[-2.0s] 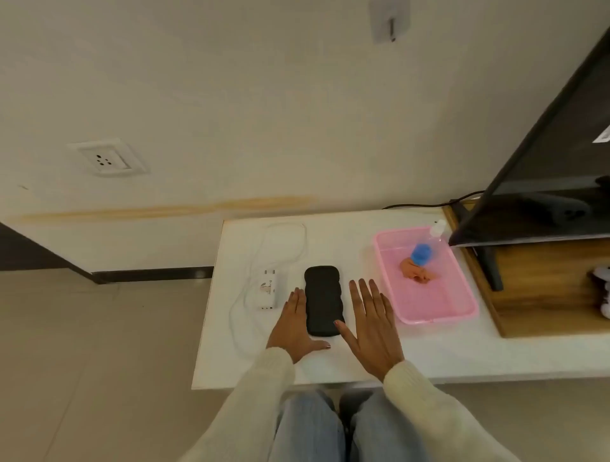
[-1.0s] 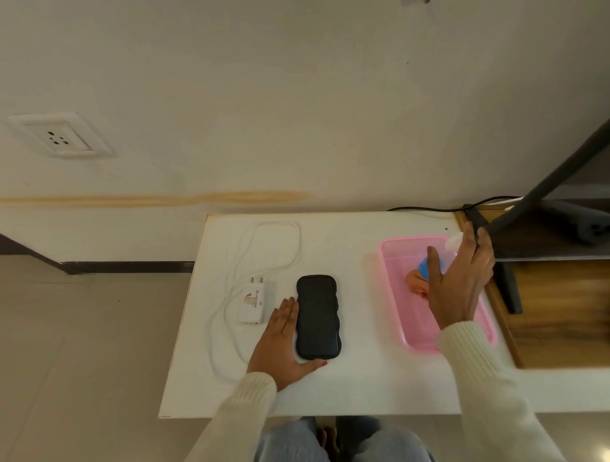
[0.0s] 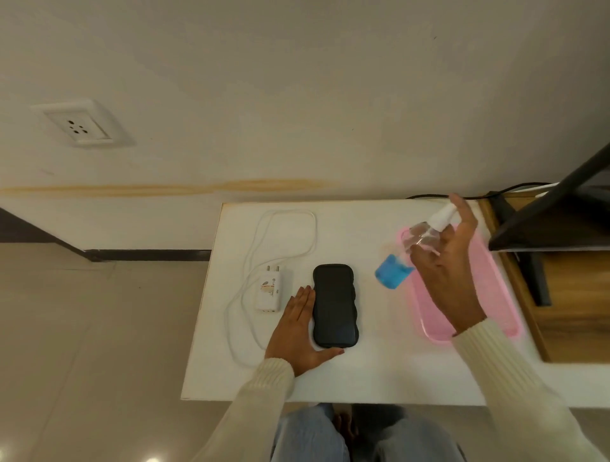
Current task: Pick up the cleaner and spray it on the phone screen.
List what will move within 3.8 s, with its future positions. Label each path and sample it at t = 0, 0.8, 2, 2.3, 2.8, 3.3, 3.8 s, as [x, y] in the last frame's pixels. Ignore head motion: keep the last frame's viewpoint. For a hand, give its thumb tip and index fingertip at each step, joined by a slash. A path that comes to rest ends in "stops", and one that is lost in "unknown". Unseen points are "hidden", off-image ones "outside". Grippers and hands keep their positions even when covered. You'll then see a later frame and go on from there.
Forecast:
clear spray bottle with blue liquid: [416, 247] [341, 313] [343, 314] [350, 315] [350, 316] [351, 320] [339, 342]
left hand: [348, 349]/[313, 286] [346, 346]/[314, 287] [346, 347]/[315, 287] [347, 346]/[315, 288] [347, 346]/[315, 288] [346, 345]/[314, 287] [336, 342]/[313, 288]
right hand: [412, 240]/[447, 198] [329, 297]/[338, 262] [336, 298]/[341, 266] [342, 299]/[349, 265] [342, 298]/[350, 269] [342, 307]/[347, 270] [326, 326]/[330, 289]

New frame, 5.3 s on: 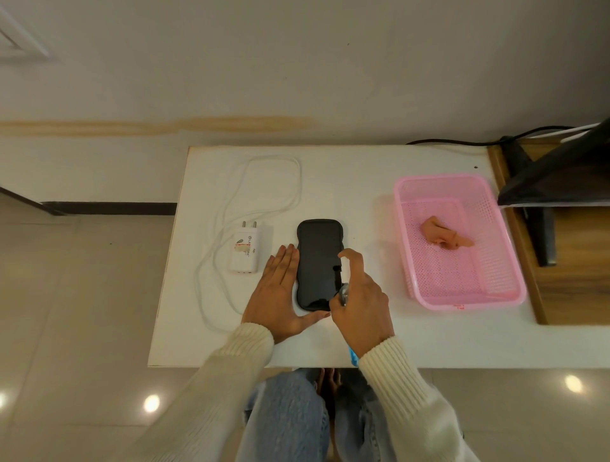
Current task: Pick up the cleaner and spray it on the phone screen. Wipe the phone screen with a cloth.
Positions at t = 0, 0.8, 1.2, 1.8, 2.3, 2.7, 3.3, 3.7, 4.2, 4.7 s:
clear spray bottle with blue liquid: [348, 309] [341, 319] [323, 331] [323, 332] [346, 337] [346, 336] [341, 308] [378, 268] [477, 192] [469, 193]
right hand: [334, 292]/[339, 252] [325, 305]/[330, 256] [308, 309]/[311, 269] [308, 310]/[312, 272] [331, 321]/[337, 271] [332, 320]/[336, 277] [314, 314]/[337, 282] [356, 266]/[382, 243] [459, 184]/[490, 168] [456, 187]/[482, 175]

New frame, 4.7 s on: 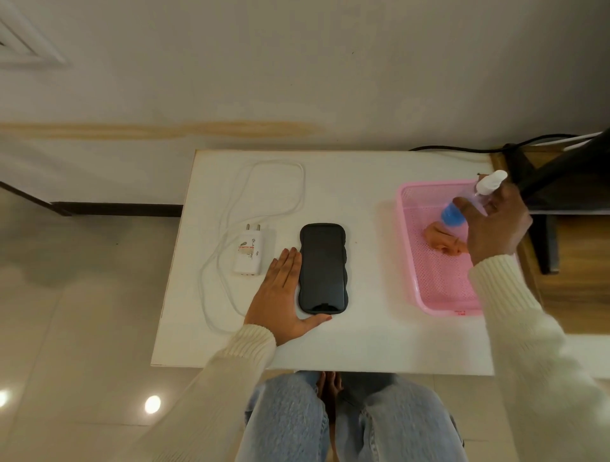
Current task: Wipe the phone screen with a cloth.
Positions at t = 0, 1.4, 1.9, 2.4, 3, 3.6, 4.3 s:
small orange cloth: [444, 240] [444, 234] [319, 237] [311, 235] [311, 240] [311, 241] [336, 233]
right hand: [459, 194]/[485, 182] [448, 228]/[452, 247] [325, 238]/[323, 248] [314, 237]/[311, 240] [318, 241]/[313, 240] [316, 242]/[311, 246] [345, 233]/[344, 240]

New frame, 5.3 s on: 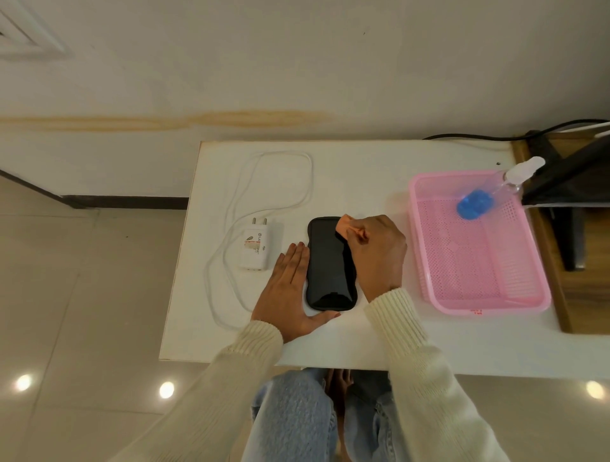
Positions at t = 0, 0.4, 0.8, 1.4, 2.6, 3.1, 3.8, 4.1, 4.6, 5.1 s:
small orange cloth: [348, 228] [319, 251] [318, 249] [322, 249] [339, 245] [330, 253] [320, 262] [327, 260] [325, 262] [350, 255]
right hand: [358, 229]/[357, 236] [324, 254]/[323, 248] [324, 251]/[323, 245] [320, 251]/[320, 246] [350, 247]/[350, 257] [340, 257]/[340, 261] [326, 264]/[326, 261] [328, 265]/[329, 262] [326, 266]/[327, 263] [353, 261]/[352, 260]

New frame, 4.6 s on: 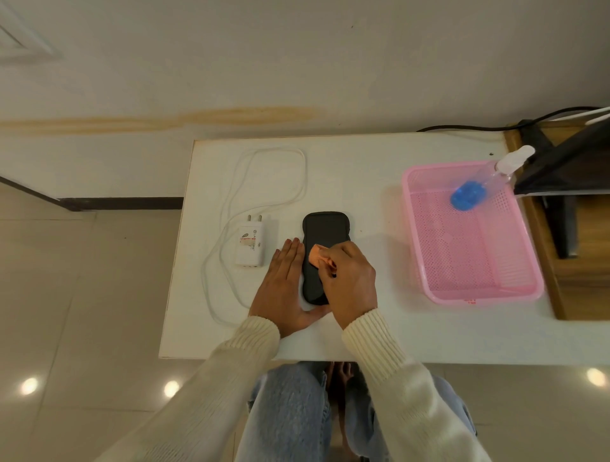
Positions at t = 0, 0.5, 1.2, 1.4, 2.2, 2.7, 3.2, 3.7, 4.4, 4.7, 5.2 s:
small orange cloth: [320, 257] [345, 249] [340, 253] [337, 254] [346, 249] [327, 272] [322, 270] [321, 272] [323, 272] [317, 275] [342, 270]
right hand: [322, 262]/[322, 258] [348, 256]/[347, 255] [346, 259]/[348, 263] [346, 258]/[348, 262] [350, 257]/[353, 262] [328, 281]/[331, 284] [322, 279]/[326, 278] [322, 279]/[324, 275] [321, 279]/[323, 275] [318, 280]/[321, 274] [344, 278]/[345, 279]

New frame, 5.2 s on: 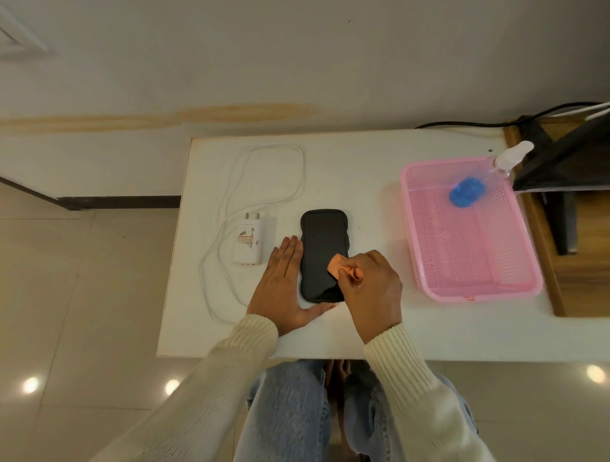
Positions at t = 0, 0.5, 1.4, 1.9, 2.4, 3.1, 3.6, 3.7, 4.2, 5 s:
small orange cloth: [340, 268] [340, 268] [336, 269] [338, 268] [330, 284] [320, 285] [317, 287] [314, 288] [315, 288] [339, 283]
right hand: [343, 275]/[344, 276] [341, 275]/[345, 275] [342, 275]/[345, 274] [341, 276]/[343, 275] [331, 298]/[336, 292] [319, 297]/[318, 288] [316, 297]/[316, 287] [317, 297]/[316, 287] [319, 297]/[318, 288] [343, 295]/[345, 291]

